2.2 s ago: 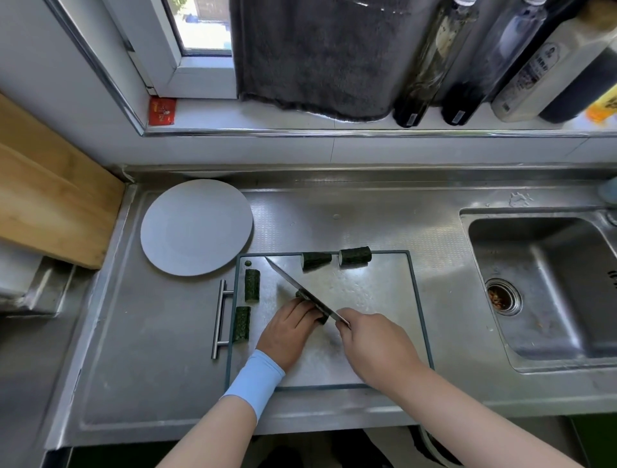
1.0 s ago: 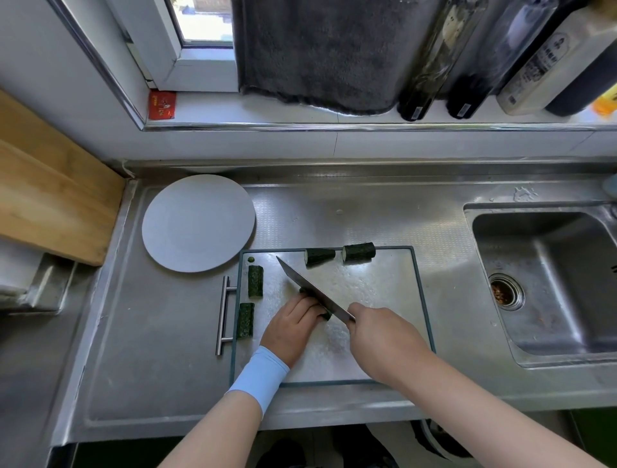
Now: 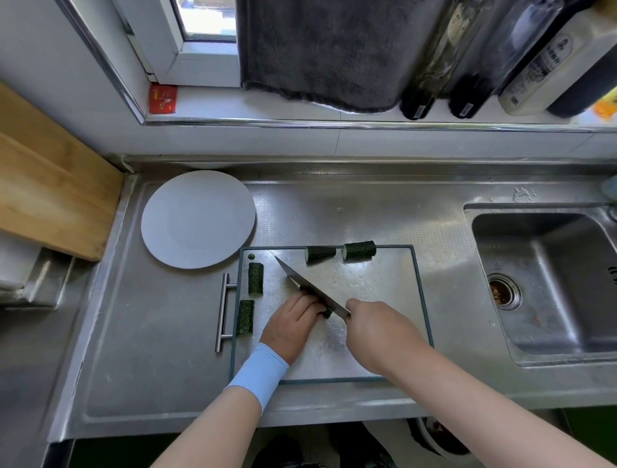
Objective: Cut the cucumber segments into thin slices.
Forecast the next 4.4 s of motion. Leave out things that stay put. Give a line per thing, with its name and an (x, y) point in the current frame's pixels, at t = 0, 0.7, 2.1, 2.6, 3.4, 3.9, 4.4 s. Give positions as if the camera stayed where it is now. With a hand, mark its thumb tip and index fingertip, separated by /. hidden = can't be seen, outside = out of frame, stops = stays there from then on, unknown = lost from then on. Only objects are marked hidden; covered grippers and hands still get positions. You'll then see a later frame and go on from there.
kitchen knife: (318, 292) (329, 302) (350, 260) (306, 267) (291, 279) (344, 262) (336, 242)
long cucumber end piece: (315, 302) (318, 305) (322, 309) (280, 330) (250, 364) (247, 363) (244, 363)
long cucumber half: hidden hidden (324, 293) (324, 293) (329, 301) (333, 306) (293, 266)
left hand: (319, 308)/(320, 304) (318, 311)/(319, 305) (313, 318)/(324, 304) (283, 328)/(287, 309) (252, 366)/(262, 337) (326, 300)/(342, 286) (294, 265)/(293, 247)
right hand: (359, 319)/(353, 321) (360, 325)/(362, 339) (370, 281)/(369, 300) (330, 286)/(341, 309) (317, 300)/(325, 322) (369, 285)/(374, 306) (359, 265)/(368, 286)

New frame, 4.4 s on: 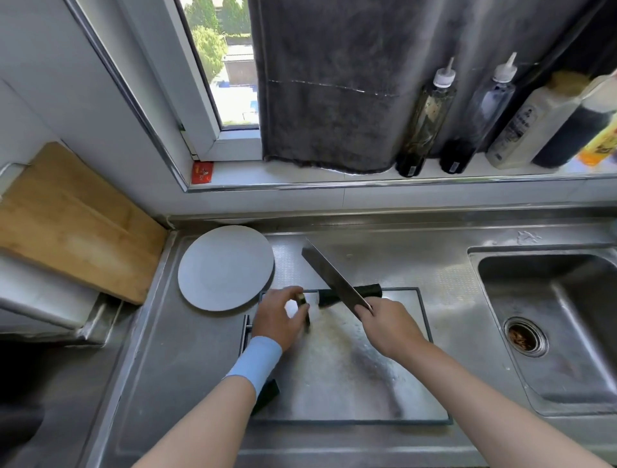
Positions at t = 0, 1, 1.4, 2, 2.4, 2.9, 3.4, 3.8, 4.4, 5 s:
kitchen knife: (340, 285) (353, 276) (356, 293) (342, 337) (340, 340) (338, 338) (331, 336) (330, 337) (327, 333) (321, 331)
tapered cucumber piece: (328, 297) (333, 295) (336, 332) (331, 346) stops
left hand: (305, 306)/(304, 290) (331, 299)/(334, 280) (325, 343)/(337, 326) (319, 357)/(327, 343) (319, 354)/(325, 342) stops
right hand: (361, 305)/(370, 324) (373, 297)/(377, 313) (377, 314)/(387, 333) (372, 354)/(382, 372) (368, 357)/(375, 374) (366, 356)/(369, 372) (359, 351)/(365, 369) (359, 352)/(366, 369) (359, 346)/(364, 360) (364, 350)/(359, 357)

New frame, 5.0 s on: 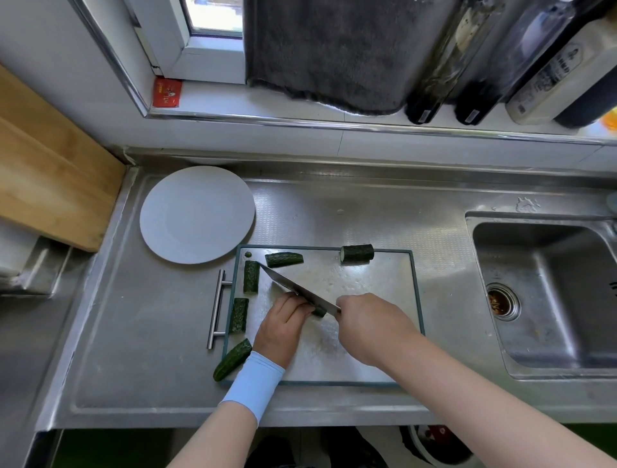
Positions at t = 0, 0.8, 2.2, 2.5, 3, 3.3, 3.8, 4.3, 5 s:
kitchen knife: (307, 293) (314, 301) (333, 271) (344, 258) (330, 285) (313, 285) (347, 236) (367, 215) (341, 218)
tapered cucumber piece: (314, 308) (315, 308) (310, 305) (288, 291) (280, 279) stops
tapered cucumber half: hidden hidden hidden hidden (323, 276) (301, 271) (258, 229) (323, 256) (324, 260)
left hand: (305, 313)/(308, 306) (304, 312)/(308, 306) (306, 309)/(311, 298) (287, 294)/(287, 283) (291, 255)/(293, 246) (295, 270)/(300, 266) (255, 233)/(260, 230) (325, 258)/(325, 245) (280, 272)/(279, 259)
right hand: (353, 317)/(347, 323) (349, 318)/(354, 329) (355, 293)/(363, 312) (368, 276)/(380, 296) (363, 289)/(356, 286) (347, 288)/(340, 286) (367, 261)/(373, 285) (384, 241)/(388, 261) (360, 242)/(368, 264)

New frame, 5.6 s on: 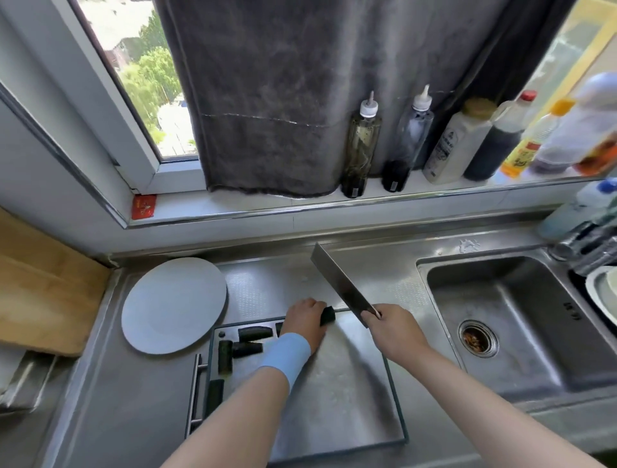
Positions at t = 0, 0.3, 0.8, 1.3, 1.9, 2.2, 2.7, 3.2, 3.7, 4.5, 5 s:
kitchen knife: (348, 290) (344, 302) (306, 355) (310, 384) (308, 389) (305, 388) (290, 382) (286, 388) stops
thick cucumber piece: (325, 315) (317, 342) (291, 383) (292, 377) (294, 389) (292, 386) (291, 385) (290, 389) stops
left hand: (322, 320)/(325, 301) (313, 341)/(322, 324) (276, 395)/(293, 375) (285, 401)/(290, 384) (292, 405)/(292, 393) (293, 402)/(293, 394) stops
right hand: (368, 314)/(378, 330) (367, 324)/(377, 342) (336, 374)/(349, 390) (341, 404)/(350, 420) (342, 405)/(352, 422) (341, 403)/(349, 422) (324, 396)/(329, 419) (322, 403)/(326, 420) (327, 402)/(327, 416) (327, 403)/(323, 413) (330, 405)/(327, 418)

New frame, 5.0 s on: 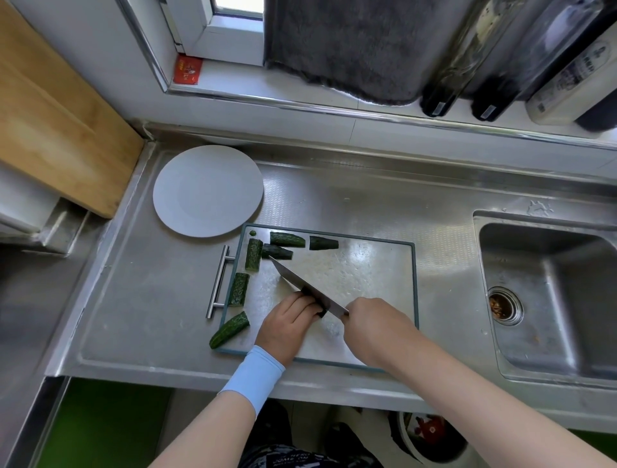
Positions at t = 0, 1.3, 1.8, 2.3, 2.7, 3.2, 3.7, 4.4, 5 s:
kitchen knife: (314, 293) (313, 295) (343, 260) (400, 226) (404, 232) (359, 268) (349, 293) (344, 304) (324, 301)
thick cucumber piece: (313, 303) (314, 304) (321, 305) (362, 252) stops
short cucumber half: hidden (328, 292) (328, 292) (328, 292) (328, 292) (325, 296) (324, 319) (329, 313) (315, 308)
left hand: (316, 309)/(317, 305) (314, 310)/(316, 306) (317, 309)/(324, 297) (368, 252)/(370, 238) (354, 240)/(359, 232) (319, 300)/(326, 280) (320, 304)/(308, 302) (326, 319)/(325, 305) (316, 316)/(318, 305)
right hand: (360, 322)/(355, 333) (346, 323)/(343, 341) (367, 288)/(380, 309) (418, 256)/(426, 278) (420, 263)/(430, 284) (386, 292)/(393, 314) (381, 317)/(391, 339) (375, 324)/(362, 329) (352, 326)/(339, 327)

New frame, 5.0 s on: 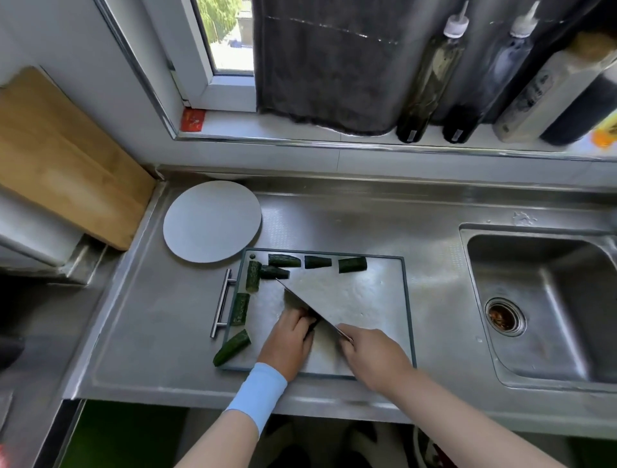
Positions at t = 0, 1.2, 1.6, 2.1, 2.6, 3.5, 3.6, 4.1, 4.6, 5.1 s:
right hand: (344, 335)/(333, 338) (349, 344)/(339, 341) (349, 344)/(345, 352) (351, 342)/(341, 344) (335, 331)/(327, 334) (350, 343)/(341, 351) (343, 338)/(336, 347) (346, 344)/(335, 345) (349, 344)/(339, 353) (335, 333)/(327, 338)

